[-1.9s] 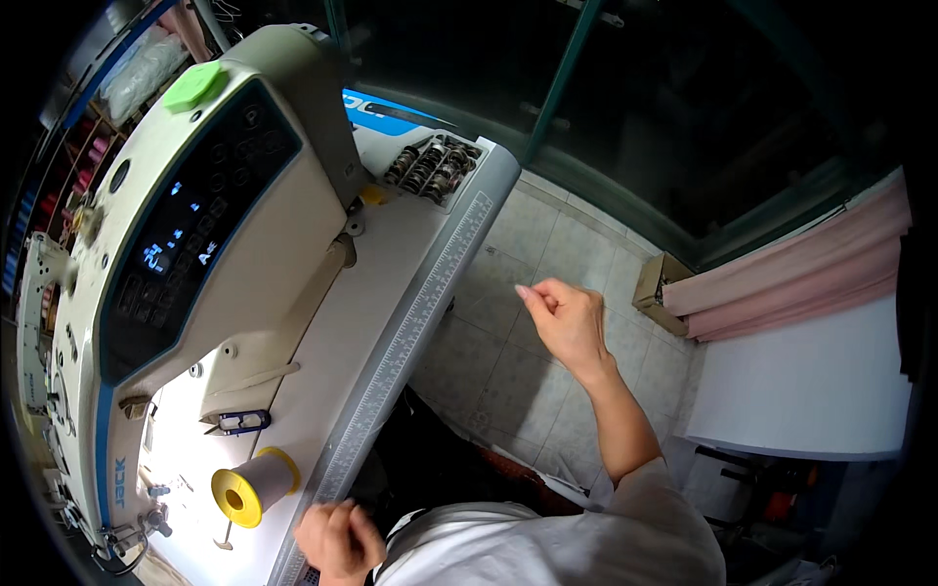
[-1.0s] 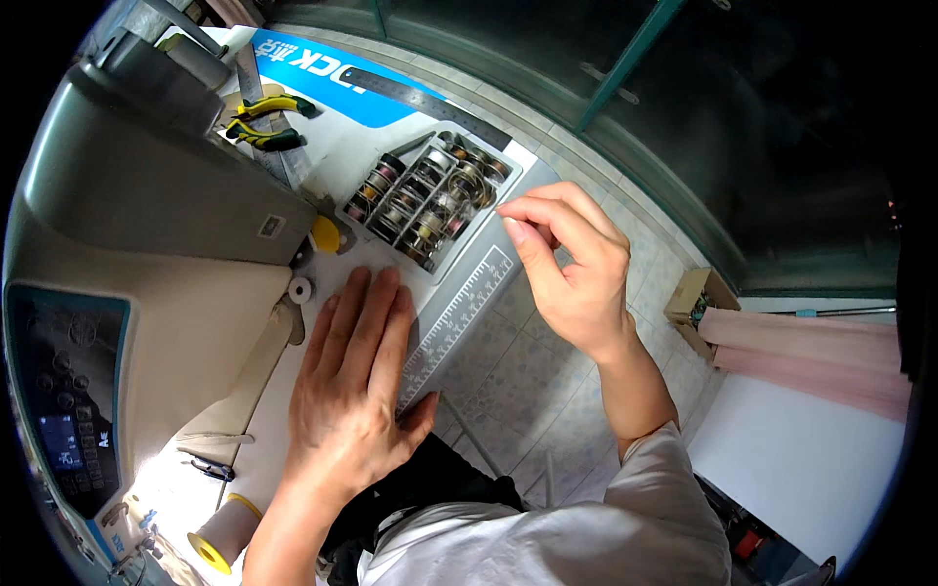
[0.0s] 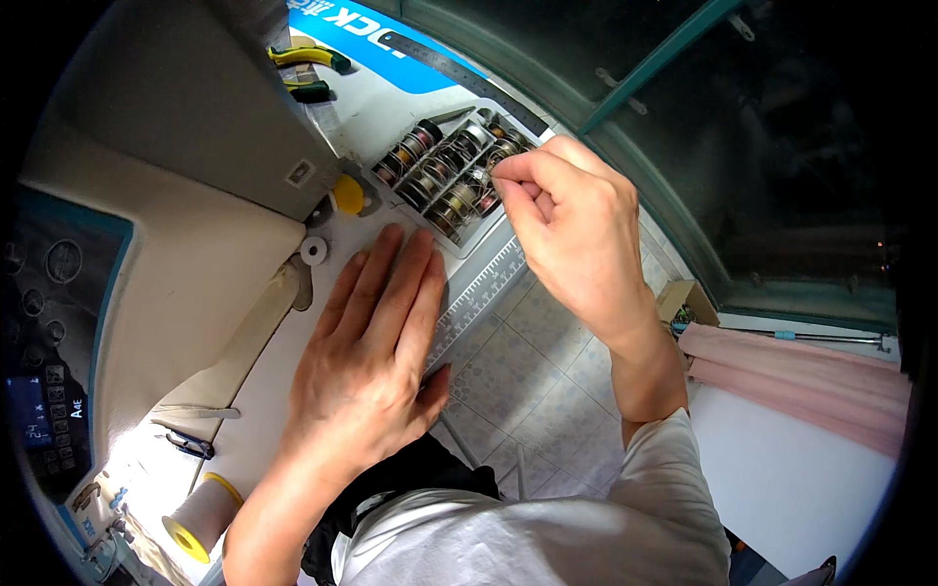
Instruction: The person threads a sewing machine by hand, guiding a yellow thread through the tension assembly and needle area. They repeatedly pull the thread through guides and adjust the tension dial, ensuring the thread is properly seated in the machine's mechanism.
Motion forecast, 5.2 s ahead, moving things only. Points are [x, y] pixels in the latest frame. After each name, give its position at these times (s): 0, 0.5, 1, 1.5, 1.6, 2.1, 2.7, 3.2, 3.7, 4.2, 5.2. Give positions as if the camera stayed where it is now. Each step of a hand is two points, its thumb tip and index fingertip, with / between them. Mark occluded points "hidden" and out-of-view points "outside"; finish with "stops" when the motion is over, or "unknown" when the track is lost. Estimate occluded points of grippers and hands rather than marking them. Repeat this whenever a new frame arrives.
metal tweezers: [198, 412] [198, 412] [198, 412] [198, 412] [198, 412] [287, 359] [491, 252] [483, 243] [488, 238] [491, 240] [509, 203]
left hand: [425, 377]/[441, 257] [431, 370]/[438, 262] [432, 372]/[443, 262] [456, 338]/[449, 277] [453, 306]/[443, 247] [445, 338]/[433, 234] [453, 249]/[450, 213] [444, 205]/[451, 180] [439, 205]/[443, 182] [447, 206]/[435, 185] [461, 181]/[460, 175]
right hand: [506, 186]/[508, 181] [474, 227]/[475, 223] [476, 220]/[474, 224] [281, 436]/[259, 430] [242, 460]/[225, 448] [271, 485]/[251, 466] [527, 263]/[542, 293] [507, 258]/[514, 271] [517, 256]/[520, 256] [523, 256]/[525, 261] [527, 227]/[539, 251]

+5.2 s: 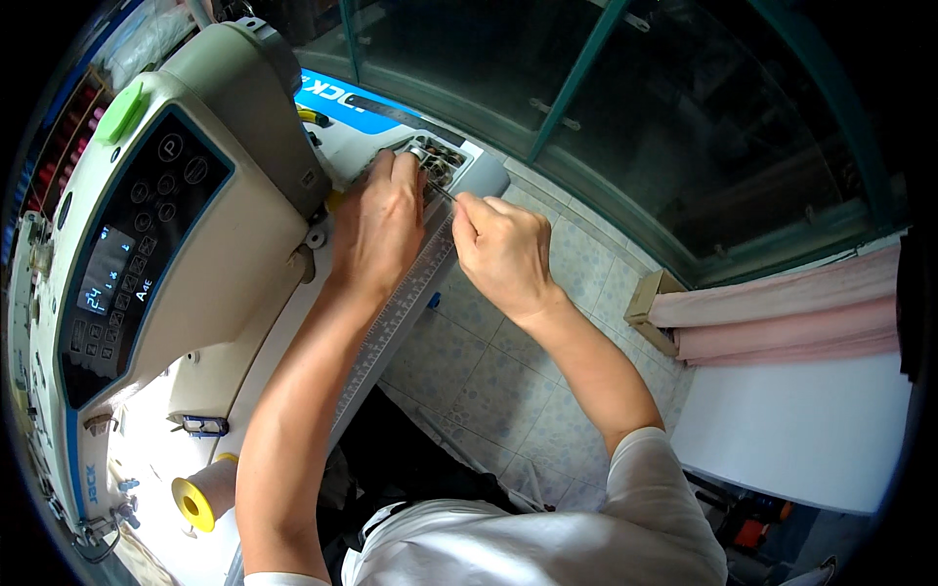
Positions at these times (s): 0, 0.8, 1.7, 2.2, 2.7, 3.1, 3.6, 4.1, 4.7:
metal tweezers: [443, 192] [446, 193] [314, 345] [265, 349] stops
left hand: [410, 187]/[408, 182] [405, 184]/[414, 160] [308, 404]/[301, 403] [278, 430]/[247, 409] [210, 533]/[188, 527] [187, 449]/[184, 443] [181, 449]/[174, 440] [325, 474]/[316, 469] [256, 585]/[269, 581]
right hand: [460, 207]/[473, 224] [458, 209]/[466, 215] [358, 337]/[360, 333] [272, 401]/[244, 396] unknown

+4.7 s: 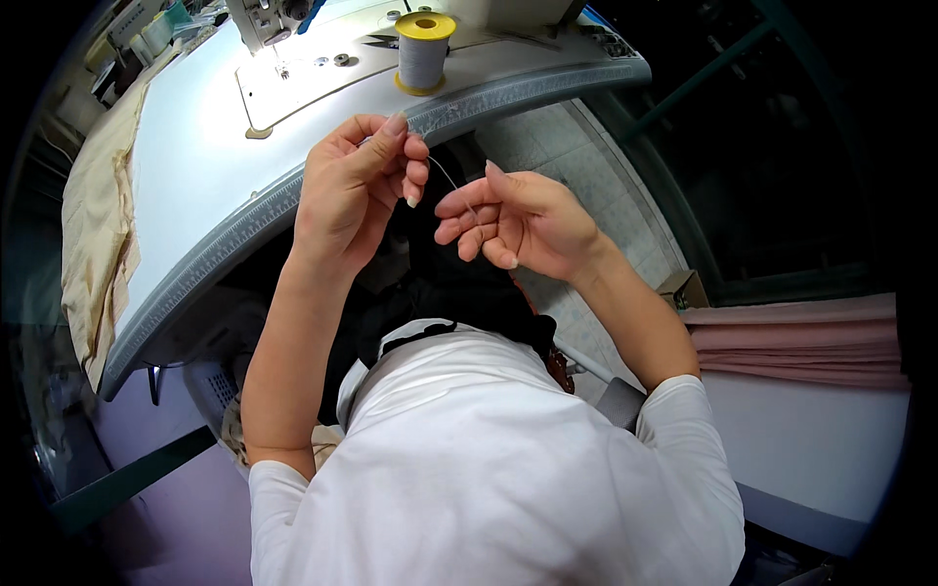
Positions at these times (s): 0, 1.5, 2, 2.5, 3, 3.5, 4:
white thread strand: [448, 179] outside outside outside outside stops
left hand: [392, 117]/[400, 134] outside outside outside outside outside outside
right hand: [495, 158]/[442, 208] outside outside outside outside outside outside

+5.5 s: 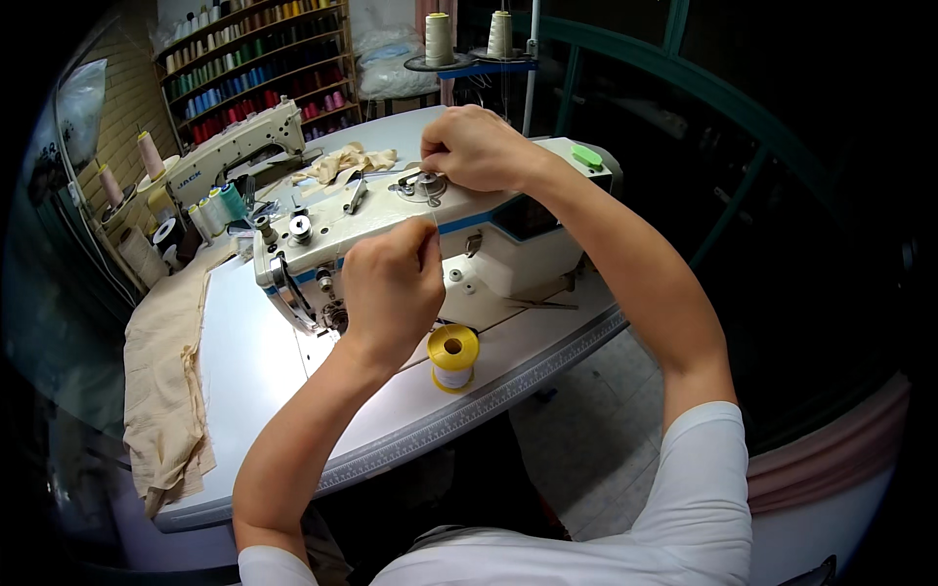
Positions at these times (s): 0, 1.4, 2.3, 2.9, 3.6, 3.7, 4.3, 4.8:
white thread strand: [435, 212] hidden [447, 244] [442, 271] [452, 245] [451, 245] [443, 248] [437, 232]
left hand: [435, 233]/[435, 239] [391, 182]/[389, 186] [455, 382]/[453, 378] [334, 347]/[322, 351] [330, 384]/[324, 392] [328, 383]/[323, 392] [323, 377]/[317, 391] [322, 375]/[316, 391]
right hand: [431, 164]/[431, 159] [441, 182]/[442, 180] [478, 269]/[443, 288] [474, 315]/[443, 333] [479, 295]/[445, 317] [478, 296]/[444, 317] [456, 297]/[431, 316] [454, 272]/[426, 293]

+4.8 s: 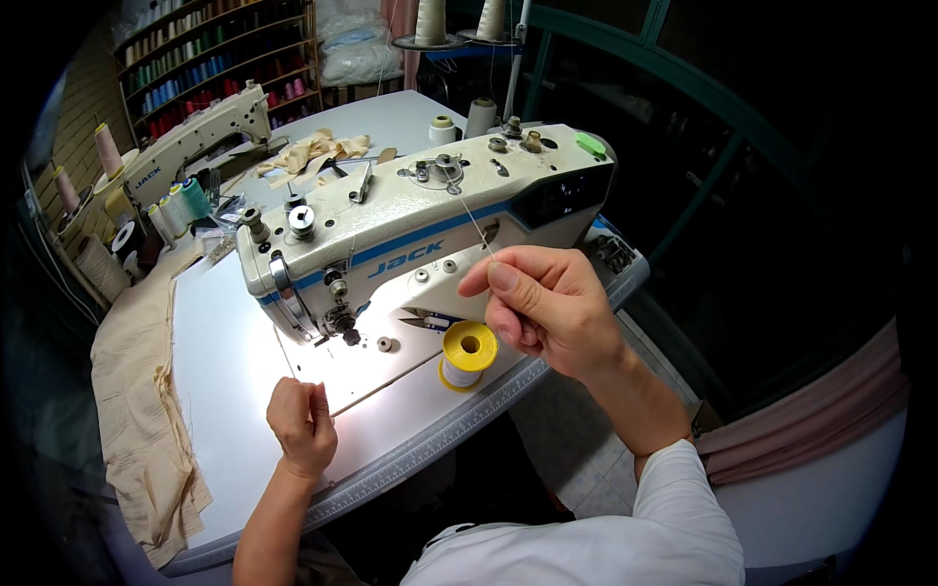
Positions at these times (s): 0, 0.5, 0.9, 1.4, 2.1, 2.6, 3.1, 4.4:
white thread strand: [473, 223] [476, 236] [472, 233] [467, 234] [464, 235] [463, 235] [464, 234] [469, 247]
right hand: [497, 268]/[461, 292] [495, 285]/[462, 311] [489, 280]/[459, 302] [483, 286]/[451, 311] [480, 290]/[448, 317] [477, 295]/[447, 323] [479, 292]/[448, 322] [485, 315]/[479, 306]

